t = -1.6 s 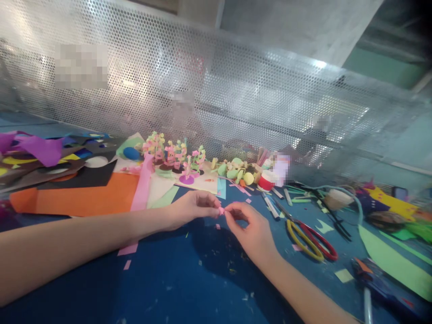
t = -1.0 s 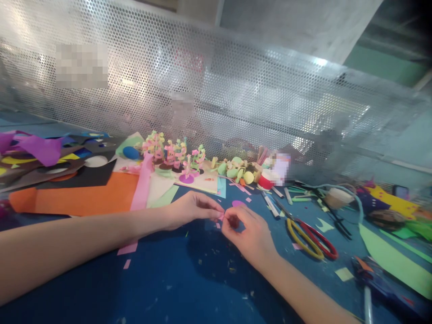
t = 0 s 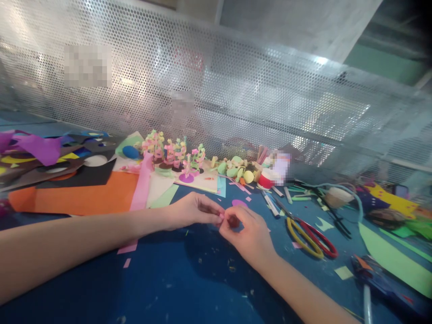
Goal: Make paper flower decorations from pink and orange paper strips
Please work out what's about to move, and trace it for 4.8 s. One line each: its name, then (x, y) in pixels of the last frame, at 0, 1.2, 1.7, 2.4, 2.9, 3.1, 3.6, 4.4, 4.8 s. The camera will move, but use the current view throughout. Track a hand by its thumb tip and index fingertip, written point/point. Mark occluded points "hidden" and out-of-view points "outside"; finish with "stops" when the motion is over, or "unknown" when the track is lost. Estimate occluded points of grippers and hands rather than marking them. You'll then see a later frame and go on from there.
left hand: (221, 221)/(228, 216) (221, 217)/(220, 209) (221, 221)/(224, 213) (220, 210)/(222, 207) (221, 215)/(224, 209) (220, 215)/(222, 209) (219, 216)/(221, 210) (221, 215)/(224, 211) (222, 217)/(226, 214)
right hand: (227, 220)/(224, 221) (228, 213)/(224, 212) (228, 218)/(224, 218) (225, 210)/(223, 209) (228, 210)/(226, 208) (228, 211)/(225, 210) (226, 214)/(224, 213) (229, 214)/(225, 213) (229, 219)/(225, 219)

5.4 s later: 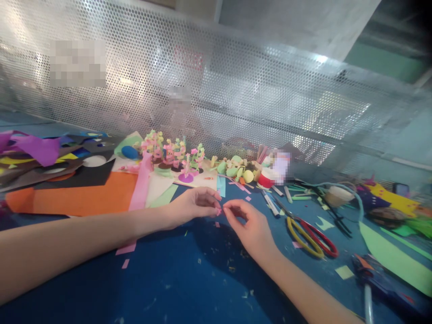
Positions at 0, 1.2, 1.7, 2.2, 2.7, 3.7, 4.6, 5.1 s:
left hand: (220, 213)/(221, 202) (219, 213)/(220, 209) (220, 211)/(220, 208) (220, 216)/(223, 212) (220, 211)/(223, 207) (219, 209)/(220, 209) (221, 214)/(225, 211) (219, 216)/(221, 208)

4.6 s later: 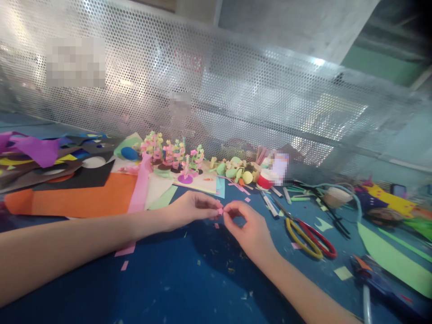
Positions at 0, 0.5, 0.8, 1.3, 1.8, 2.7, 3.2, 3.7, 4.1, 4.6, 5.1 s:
orange paper sheet: (82, 200) (82, 200) (82, 200) (82, 200) (82, 200) (82, 200) (22, 202) (133, 185) (214, 173) (225, 128) (235, 142)
left hand: (221, 216)/(225, 212) (218, 217)/(220, 209) (218, 217)/(220, 211) (218, 212)/(219, 212) (216, 233)/(226, 236) (158, 186)/(155, 187) (180, 167)/(168, 173) (205, 107)/(202, 107) (209, 98)/(208, 102) (228, 97)/(239, 95) (238, 115)/(246, 106)
right hand: (227, 215)/(224, 214) (225, 214)/(222, 215) (224, 211)/(224, 205) (255, 188)/(255, 186) (229, 194)/(228, 194) unknown

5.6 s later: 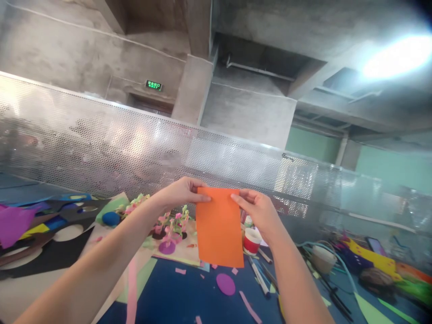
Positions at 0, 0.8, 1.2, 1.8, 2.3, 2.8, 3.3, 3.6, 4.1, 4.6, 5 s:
orange paper sheet: (219, 227) (219, 224) (225, 232) (229, 229) (227, 221) (219, 269) (227, 253) (232, 247) (241, 234) (237, 191) (226, 175)
left hand: (213, 200)/(216, 198) (212, 201)/(215, 198) (210, 199)/(215, 201) (207, 195)/(211, 198) (211, 190)/(211, 195) (218, 215)/(216, 222) (223, 213)/(221, 221) (223, 218)/(222, 225) (218, 217)/(219, 222) (205, 182)/(213, 178) (199, 172)/(200, 174)
right hand: (233, 195)/(231, 195) (234, 195)/(231, 194) (235, 195)/(232, 195) (239, 194)/(237, 194) (241, 190)/(240, 192) (221, 206)/(220, 209) (233, 195)/(232, 200) (239, 195)/(237, 201) (254, 193)/(252, 197) (240, 202)/(238, 203) (234, 206)/(229, 195)

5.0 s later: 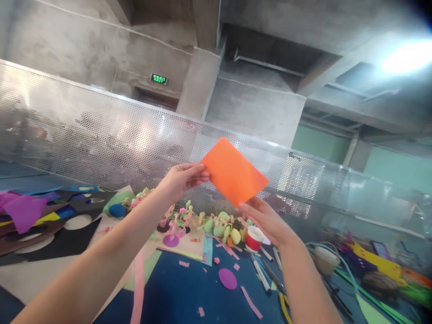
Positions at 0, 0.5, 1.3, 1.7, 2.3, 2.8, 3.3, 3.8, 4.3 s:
orange paper sheet: (234, 172) (223, 199) (225, 196) (227, 193) (228, 193) (241, 192) stops
left hand: (206, 168)/(207, 170) (212, 184)/(216, 186) (212, 187)/(218, 185) (213, 182)/(218, 184) (216, 178)/(219, 178) (232, 195)/(234, 196) stops
right hand: (240, 203)/(235, 192) (244, 199)/(240, 197) (248, 196)/(243, 193) (251, 191)/(245, 192) (254, 186)/(249, 192) (265, 184)/(262, 190) (268, 184)/(261, 188) (269, 183)/(268, 197) (268, 183)/(262, 189)

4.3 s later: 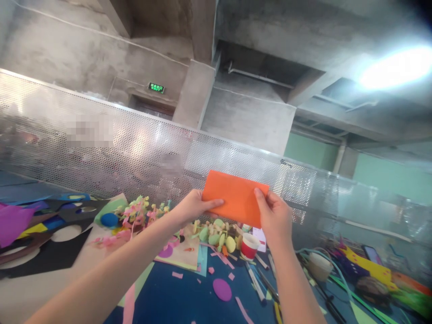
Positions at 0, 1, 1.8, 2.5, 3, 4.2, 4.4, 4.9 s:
orange paper sheet: (235, 198) (231, 176) (230, 182) (227, 180) (227, 180) (237, 180) (236, 180) (236, 185)
left hand: (224, 202)/(226, 201) (222, 193)/(224, 192) (222, 195)/(225, 194) (222, 191)/(224, 190) (221, 191)/(224, 189) (226, 203)/(230, 195) (225, 203)/(228, 197) (221, 204)/(224, 200)
right hand: (258, 191)/(253, 197) (223, 197)/(215, 190) (223, 198)/(215, 193) (255, 189)/(249, 187) (277, 188)/(264, 185) (233, 194)/(224, 195) (235, 197)/(228, 195) (237, 194)/(230, 189)

